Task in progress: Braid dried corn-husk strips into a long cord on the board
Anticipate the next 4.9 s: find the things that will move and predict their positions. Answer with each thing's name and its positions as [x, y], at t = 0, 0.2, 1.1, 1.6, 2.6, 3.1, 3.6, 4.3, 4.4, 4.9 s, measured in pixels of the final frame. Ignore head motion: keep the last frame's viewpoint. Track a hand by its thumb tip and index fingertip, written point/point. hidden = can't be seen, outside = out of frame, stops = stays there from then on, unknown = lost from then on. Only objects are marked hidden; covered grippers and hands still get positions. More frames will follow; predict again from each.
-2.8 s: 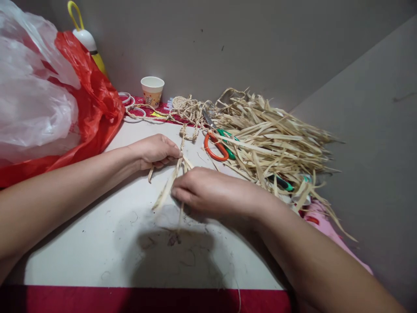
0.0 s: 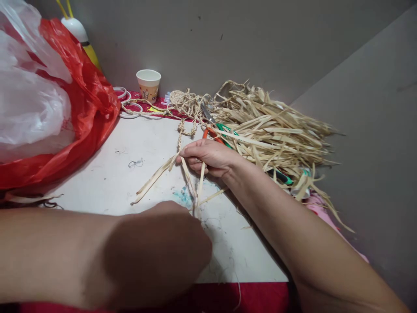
right hand: [181, 157]/[180, 161] [181, 156]/[187, 158] [182, 157]/[186, 164] [191, 158]/[198, 164] [188, 146]/[200, 163] [179, 149]/[186, 161] [180, 156]/[183, 162] [178, 157]/[191, 159] [180, 156]/[184, 160] [182, 154]/[184, 159]

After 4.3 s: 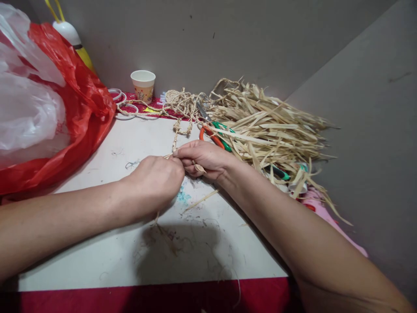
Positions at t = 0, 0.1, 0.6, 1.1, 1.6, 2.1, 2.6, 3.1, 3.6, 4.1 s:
left hand: [171, 187]/[175, 185] [177, 201]/[176, 203] [178, 156]/[180, 160] [179, 156]/[176, 164] [178, 157]/[176, 164] [179, 159]/[173, 162] [180, 158]/[178, 160] [183, 158]/[182, 160] [182, 157]/[181, 162] [179, 160]/[178, 160]
right hand: [174, 157]/[187, 159] [176, 156]/[179, 159] [178, 153]/[180, 159] [180, 161]/[181, 168] [189, 159]/[194, 167] [177, 170]/[179, 176] [197, 114]/[204, 136] unknown

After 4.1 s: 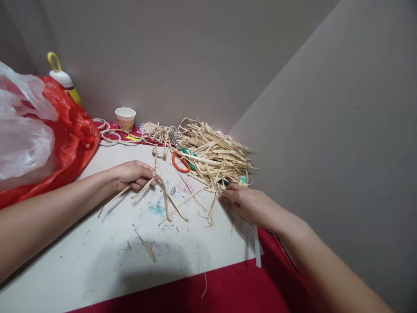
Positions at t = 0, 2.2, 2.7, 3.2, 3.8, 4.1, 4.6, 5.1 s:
single dried corn-husk strip: hidden hidden hidden hidden [220, 172] [197, 202] [170, 222] [160, 224]

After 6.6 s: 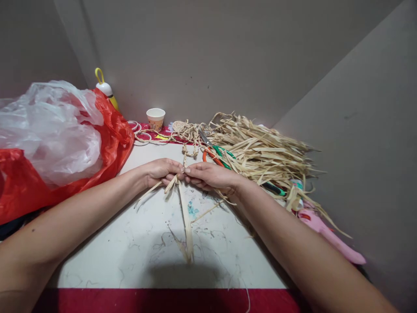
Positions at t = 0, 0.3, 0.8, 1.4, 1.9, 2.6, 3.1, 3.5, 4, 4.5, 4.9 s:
braided corn-husk cord: [184, 170] [186, 169] [186, 170] [189, 170] [189, 173] [187, 172] [189, 172] [188, 174] [188, 175] [189, 176] [187, 173]
single dried corn-husk strip: [186, 217] [188, 218] [188, 221] [187, 226] [196, 225] [180, 211] [179, 211] [182, 211] [182, 213] [181, 214] [172, 207]
left hand: [186, 175]/[184, 175] [189, 175]/[185, 176] [188, 176]/[188, 184] [189, 186]/[187, 192] [191, 197]/[187, 205] [187, 178]/[187, 181] [189, 176]/[189, 182] [188, 176]/[188, 182] [187, 178]/[184, 184] [191, 180]/[185, 183] [189, 176]/[181, 178]
right hand: [182, 171]/[190, 179] [185, 171]/[195, 179] [188, 175]/[192, 182] [187, 174]/[195, 182] [186, 176]/[188, 181] [187, 175]/[190, 181] [188, 176]/[190, 184] [189, 178]/[200, 189] [189, 184]/[191, 192] [189, 191]/[192, 201] [192, 174]/[200, 186]

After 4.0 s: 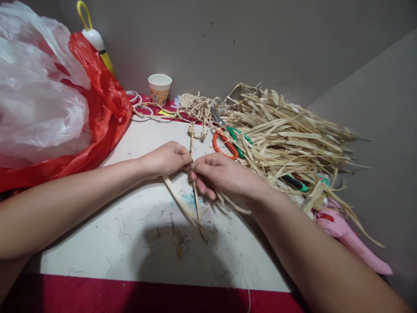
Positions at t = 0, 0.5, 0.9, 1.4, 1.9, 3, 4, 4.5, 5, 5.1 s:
single dried corn-husk strip: [180, 203] [179, 204] [169, 196] [169, 207] [152, 204] [132, 233] [215, 229] [213, 227] [217, 224] [216, 224]
left hand: [190, 163]/[186, 170] [195, 165]/[187, 168] [192, 160]/[182, 162] [195, 162]/[186, 164] [194, 164]/[188, 167] [181, 182]/[184, 180] [196, 165]/[194, 169] [193, 167]/[191, 174] [192, 166]/[186, 172] [192, 167]/[185, 172]
right hand: [191, 169]/[194, 180] [190, 178]/[193, 189] [198, 158]/[206, 173] [196, 168]/[199, 170] [191, 158]/[204, 168] [187, 165]/[205, 171] [191, 164]/[198, 169] [189, 164]/[194, 174] [195, 170]/[206, 177] [198, 171]/[207, 179]

